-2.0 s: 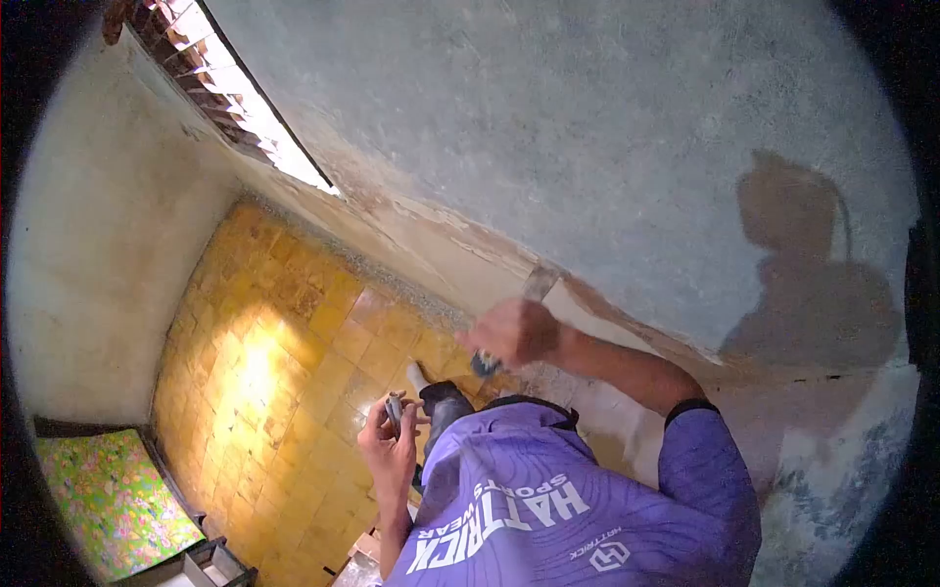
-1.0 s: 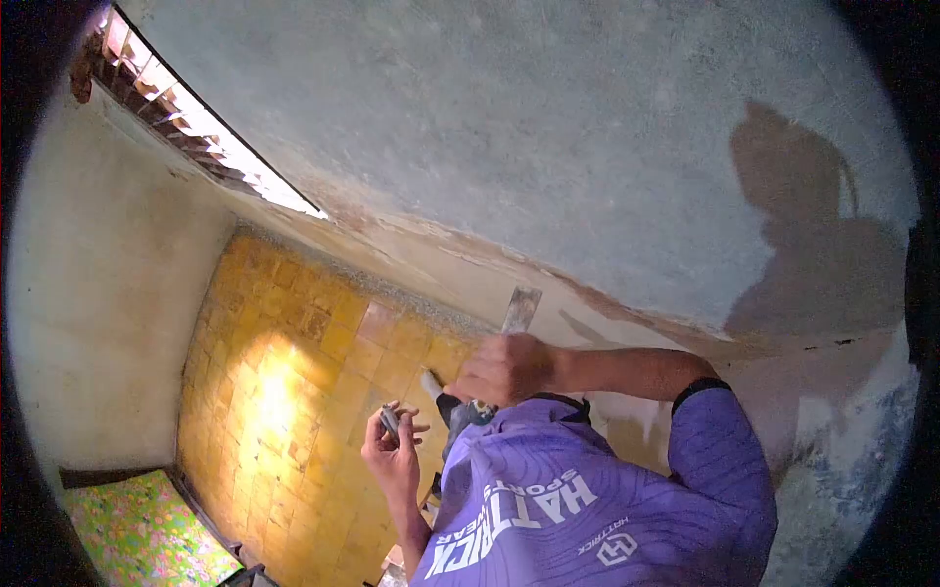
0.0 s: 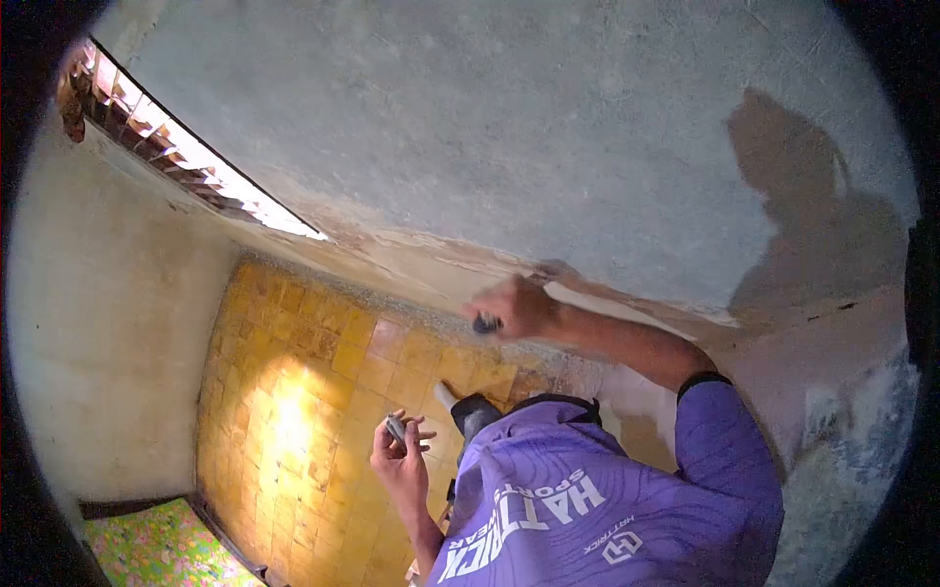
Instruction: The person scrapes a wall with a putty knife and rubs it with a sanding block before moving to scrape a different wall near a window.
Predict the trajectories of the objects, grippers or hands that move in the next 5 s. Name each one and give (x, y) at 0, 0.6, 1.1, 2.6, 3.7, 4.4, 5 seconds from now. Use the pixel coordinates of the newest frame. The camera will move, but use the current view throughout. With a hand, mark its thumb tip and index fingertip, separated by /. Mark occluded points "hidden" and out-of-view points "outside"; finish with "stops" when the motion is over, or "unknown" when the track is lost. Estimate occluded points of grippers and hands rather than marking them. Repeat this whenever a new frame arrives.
metal putty knife: (511, 301) (513, 311) (504, 311) (479, 326) (488, 311) (479, 353) (487, 338)
right hand: (476, 341)/(476, 328) (479, 354)/(468, 346) (474, 358)/(459, 349) (444, 369)/(448, 359) (454, 344)/(448, 334) (451, 401)/(452, 393) (463, 372)/(458, 363)

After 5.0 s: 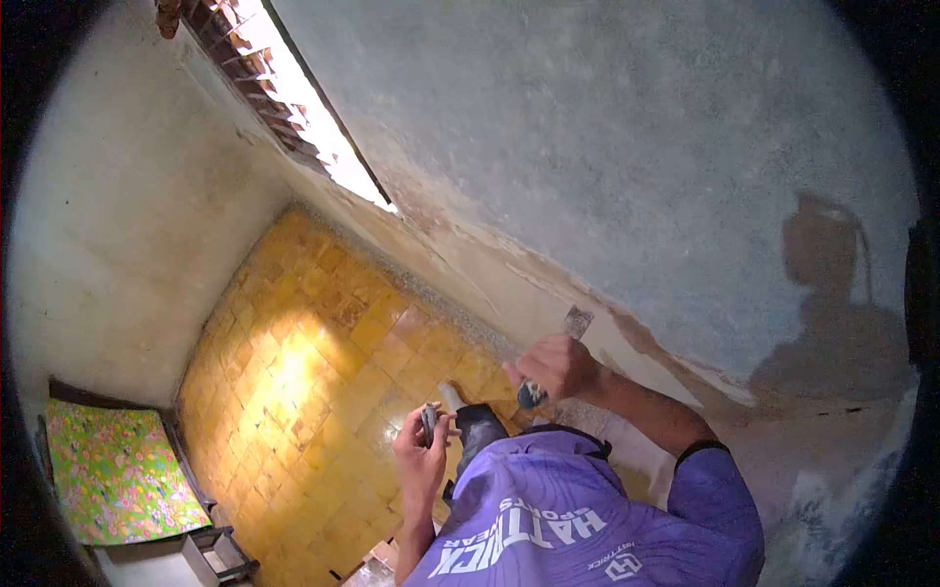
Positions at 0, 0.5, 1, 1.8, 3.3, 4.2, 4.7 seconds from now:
metal putty knife: (555, 355) (555, 347) (558, 333) (562, 337) (556, 336) (548, 299) (543, 346)
right hand: (522, 380)/(521, 371) (510, 369)/(532, 371) (515, 355)/(526, 352) (520, 347)/(538, 353) (516, 367)/(515, 357) (519, 317)/(517, 304) (509, 370)/(502, 358)

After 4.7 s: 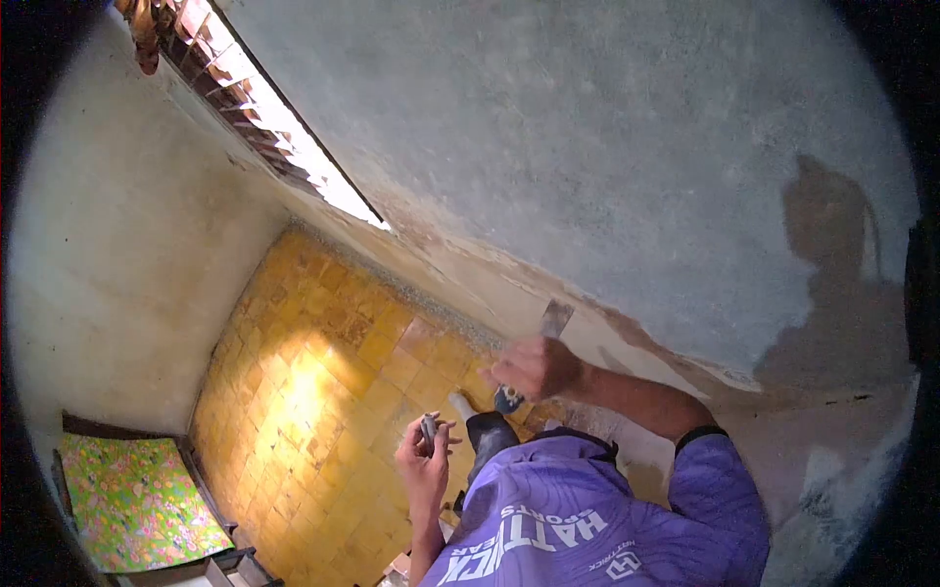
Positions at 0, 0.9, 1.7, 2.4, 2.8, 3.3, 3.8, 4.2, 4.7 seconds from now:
metal putty knife: (535, 355) (518, 348) (360, 366) (276, 327) (219, 279) (219, 266) (221, 243) (210, 207) (209, 198)
small gray sanding block: (429, 430) (429, 434) (311, 426) (219, 402) (175, 352) (161, 325) (154, 267) (157, 245) (153, 215)
left hand: (443, 428)/(436, 418) (441, 430)/(436, 419) (313, 417)/(316, 414) (218, 394)/(224, 395) (176, 345)/(179, 348) (162, 320)/(164, 323) (156, 263)/(158, 263) (159, 241)/(160, 243) (155, 209)/(158, 211)
right hand: (503, 381)/(494, 370) (488, 371)/(488, 356) (378, 366)/(383, 360) (276, 327)/(279, 334) (221, 284)/(225, 284) (217, 269)/(221, 270) (219, 244)/(221, 246) (207, 209)/(213, 206) (208, 195)/(212, 192)

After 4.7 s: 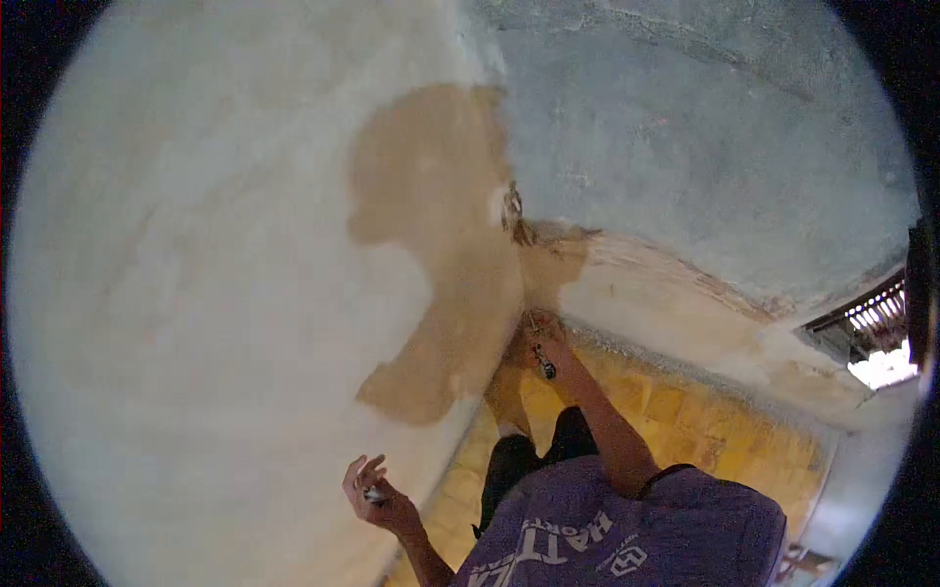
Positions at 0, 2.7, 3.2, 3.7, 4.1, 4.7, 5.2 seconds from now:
metal putty knife: (538, 345) (513, 238) (516, 233) (513, 241) (511, 246) (512, 243) (517, 234)
right hand: (533, 338)/(534, 324) (505, 242)/(509, 225) (509, 240)/(512, 214) (504, 244)/(508, 218) (505, 246)/(509, 220) (505, 243)/(509, 216) (510, 241)/(509, 212)

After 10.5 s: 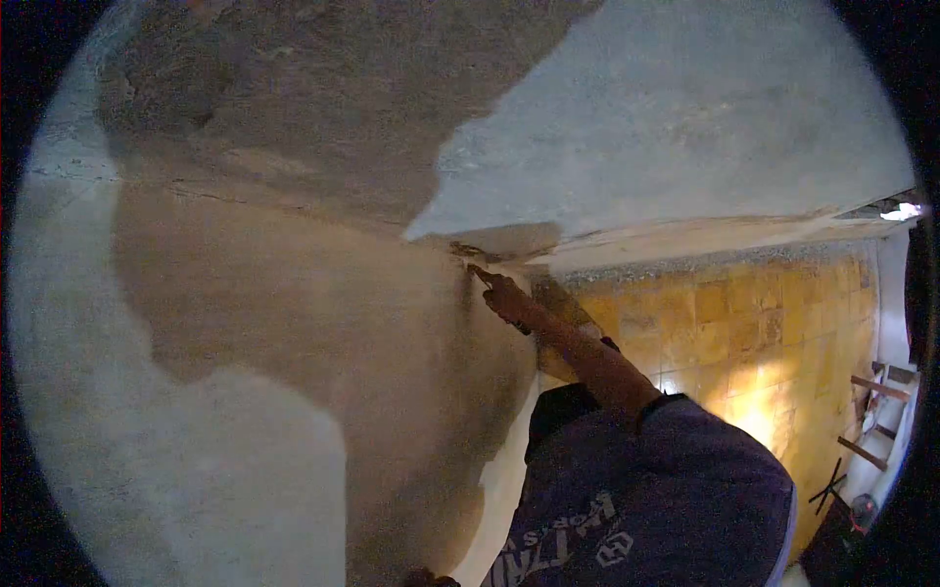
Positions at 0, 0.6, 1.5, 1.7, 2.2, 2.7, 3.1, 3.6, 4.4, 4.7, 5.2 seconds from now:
metal putty knife: (496, 295) (495, 296) (497, 295) (493, 303) (489, 308) (487, 297) (488, 305) (490, 296) (496, 295) (505, 314) (503, 298)
left hand: (448, 582)/(421, 573) (452, 583)/(423, 575) outside/(425, 580) (450, 585)/(421, 579) (450, 581)/(424, 579) (454, 577)/(430, 576) (455, 575)/(434, 576) (449, 575)/(429, 577) (448, 580)/(431, 585) (457, 586)/outside (455, 585)/outside
right hand: (484, 295)/(474, 265) (484, 293)/(470, 262) (488, 299)/(472, 267) (481, 305)/(468, 271) (469, 305)/(468, 292) (473, 299)/(464, 273) (474, 306)/(461, 272) (474, 301)/(461, 278) (480, 295)/(472, 268) (492, 309)/(486, 299) (487, 292)/(479, 285)

